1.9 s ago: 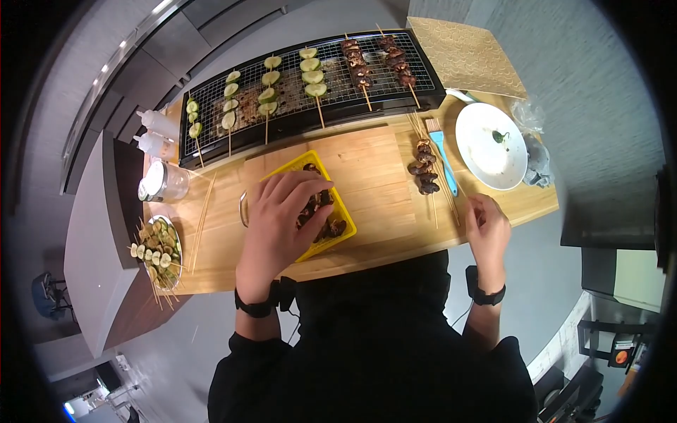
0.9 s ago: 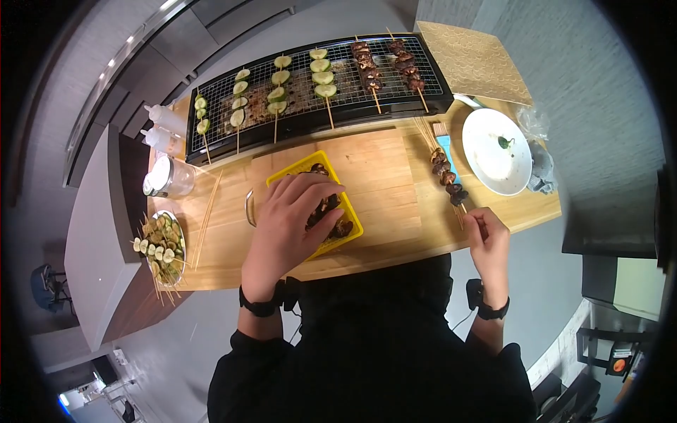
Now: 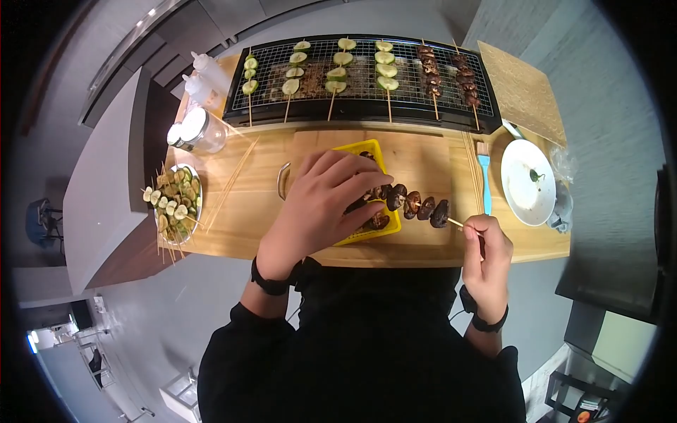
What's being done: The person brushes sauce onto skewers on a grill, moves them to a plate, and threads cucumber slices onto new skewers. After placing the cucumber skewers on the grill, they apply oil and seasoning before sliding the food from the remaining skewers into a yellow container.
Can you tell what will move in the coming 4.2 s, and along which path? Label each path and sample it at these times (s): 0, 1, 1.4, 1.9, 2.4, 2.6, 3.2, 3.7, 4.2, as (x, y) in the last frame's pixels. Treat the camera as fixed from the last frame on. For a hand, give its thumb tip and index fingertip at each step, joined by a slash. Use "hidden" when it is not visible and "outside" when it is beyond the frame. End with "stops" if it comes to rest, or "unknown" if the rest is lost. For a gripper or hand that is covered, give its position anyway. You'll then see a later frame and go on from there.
wooden mushroom skewer: (413, 205) (444, 209) (424, 203) (442, 199) (431, 186) (428, 187) (423, 188) (416, 219) (483, 195)
dark mushroom cap: (440, 214) (481, 223) (451, 213) (475, 216) (463, 204) (460, 204) (451, 204) (406, 217) hidden
left hand: (376, 207)/(385, 181) (365, 187)/(362, 151) (382, 208)/(388, 174) (364, 194)/(365, 169) (353, 180)/(347, 150) (309, 159)/(325, 139) (371, 204)/(362, 166) (400, 228)/(414, 203) (353, 184)/(356, 155)
right hand: (469, 229)/(470, 229) (508, 234)/(505, 238) (481, 222)/(479, 229) (501, 226)/(498, 232) (489, 221)/(488, 223) (486, 220)/(485, 222) (476, 222)/(477, 223) (465, 240)/(466, 241) (530, 241)/(525, 241)

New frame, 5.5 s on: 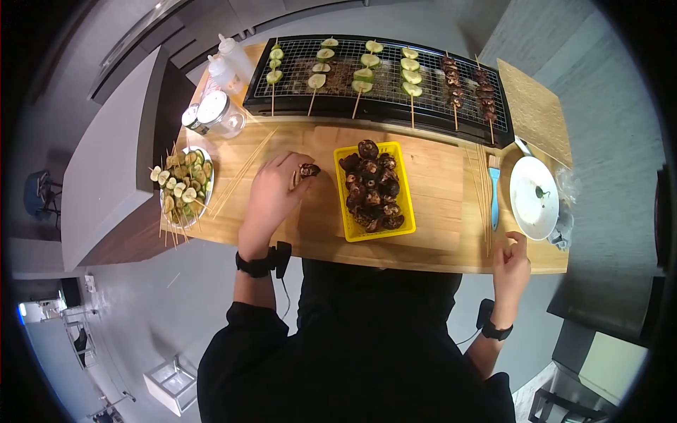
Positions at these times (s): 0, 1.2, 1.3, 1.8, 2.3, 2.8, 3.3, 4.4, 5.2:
glass seasoning shaker with metal lid: (221, 113) (221, 113) (221, 113) (221, 113) (221, 113) (221, 113) (221, 113) (224, 83) (287, 25)
left hand: (310, 179)/(309, 163) (275, 92)/(278, 97) (269, 90)/(275, 96) (267, 98)/(269, 97) (258, 99)/(261, 102) (243, 102)/(248, 109) (202, 127)/(207, 125) (237, 103)/(188, 104) (261, 101)/(260, 113)
right hand: (502, 242)/(510, 238) (451, 216)/(456, 211) (448, 204)/(451, 201) (432, 184)/(428, 187) (445, 174)/(439, 182) (438, 174)/(434, 181) (229, 108)/(215, 83) (200, 102)/(195, 54) (275, 51)/(268, 11)

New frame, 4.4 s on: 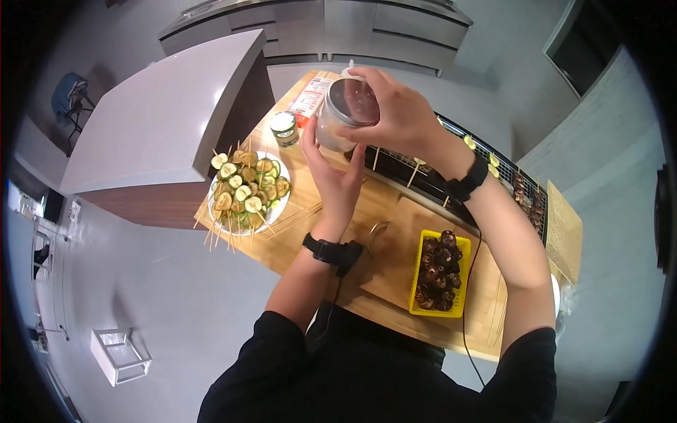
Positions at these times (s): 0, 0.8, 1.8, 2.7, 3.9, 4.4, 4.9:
glass seasoning shaker with metal lid: (346, 114) (423, 93) (412, 94) (422, 106) (409, 104) (412, 96) (408, 118)
left hand: (363, 147)/(315, 119) (375, 154)/(364, 162) (384, 164)/(374, 178) (380, 155)/(376, 171) (381, 158)/(373, 175) (382, 159)/(374, 175) (387, 161)/(374, 177)
right hand: (344, 131)/(356, 76) (420, 120)/(427, 77) (418, 114)/(413, 77) (426, 128)/(425, 88) (414, 122)/(410, 84) (416, 111)/(414, 77) (416, 139)/(411, 97)

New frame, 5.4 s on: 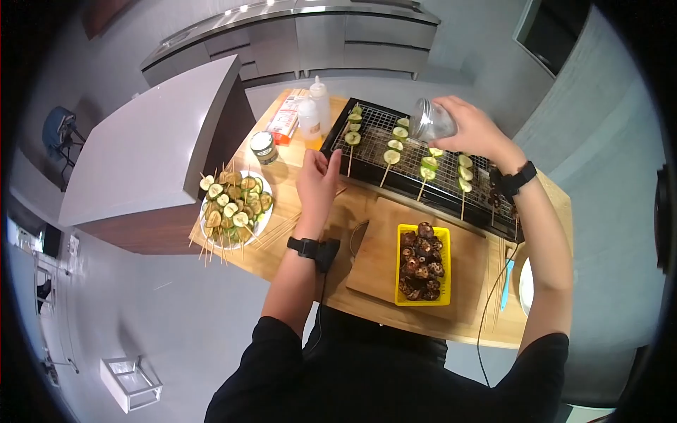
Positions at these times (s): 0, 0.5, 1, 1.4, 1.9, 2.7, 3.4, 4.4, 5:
glass seasoning shaker with metal lid: (432, 121) (444, 124) (418, 132) (424, 114) (420, 136) (436, 131) (433, 130) (425, 124) (417, 124)
left hand: (342, 152)/(327, 166) (383, 164)/(371, 179) (388, 176)/(380, 187) (390, 175)/(384, 190) (390, 176)/(385, 192) (388, 168)/(392, 187) (381, 166)/(393, 181) (391, 172)/(397, 189) (388, 171)/(394, 187)
right hand: (436, 143)/(435, 102) (448, 150)/(449, 108) (424, 151)/(420, 113) (427, 129)/(428, 98) (425, 153)/(424, 115) (439, 154)/(442, 114) (435, 152)/(438, 113) (424, 140)/(429, 105) (419, 146)/(422, 111)

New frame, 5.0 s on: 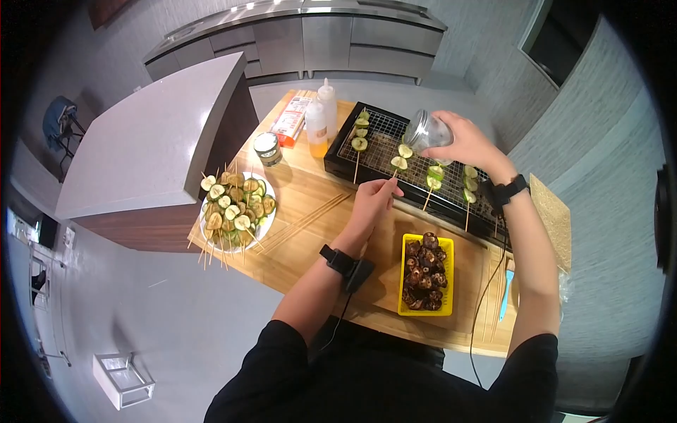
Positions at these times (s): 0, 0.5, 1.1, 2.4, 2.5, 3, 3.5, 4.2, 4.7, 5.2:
glass seasoning shaker with metal lid: (426, 133) (439, 133) (475, 152) (468, 154) (469, 157) (486, 157) (487, 159) (478, 170) (474, 164) (475, 141)
left hand: (395, 179)/(400, 196) (393, 179)/(397, 195) (409, 205)/(406, 217) (432, 200)/(428, 214) (432, 200)/(427, 214) (431, 193)/(431, 208) (426, 187)/(432, 206) (435, 201)/(436, 217) stops
right hand: (429, 156)/(432, 120) (438, 155)/(445, 119) (474, 177)/(479, 137) (471, 172)/(473, 138) (472, 182)/(471, 145) (484, 177)/(489, 139) (486, 182)/(493, 144) (478, 192)/(482, 153) (473, 188)/(476, 149) (474, 164)/(483, 135)

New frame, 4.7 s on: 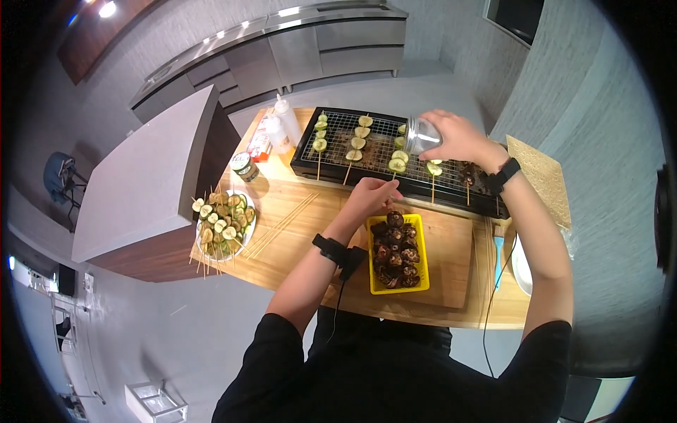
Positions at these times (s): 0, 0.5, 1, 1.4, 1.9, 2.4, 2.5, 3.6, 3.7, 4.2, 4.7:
glass seasoning shaker with metal lid: (423, 135) (426, 114) (423, 136) (427, 139) (461, 145) (459, 137) (459, 137) (474, 144) (470, 152) (458, 140) (459, 126)
left hand: (397, 181)/(398, 197) (397, 184)/(398, 200) (392, 178)/(398, 194) (391, 183)/(393, 199) (416, 183)/(401, 191) (439, 189)/(425, 199) (440, 189)/(427, 200) (436, 186)/(433, 200) (436, 187)/(433, 201) (437, 194)/(427, 206) (439, 196)/(422, 201)
right hand: (427, 159)/(423, 121) (429, 136)/(434, 106) (425, 157)/(423, 120) (430, 160)/(427, 122) (462, 166)/(461, 127) (464, 159)/(459, 121) (464, 154)/(460, 118) (476, 166)/(477, 129) (473, 173)/(471, 135) (460, 159)/(458, 123) (463, 147)/(464, 113)

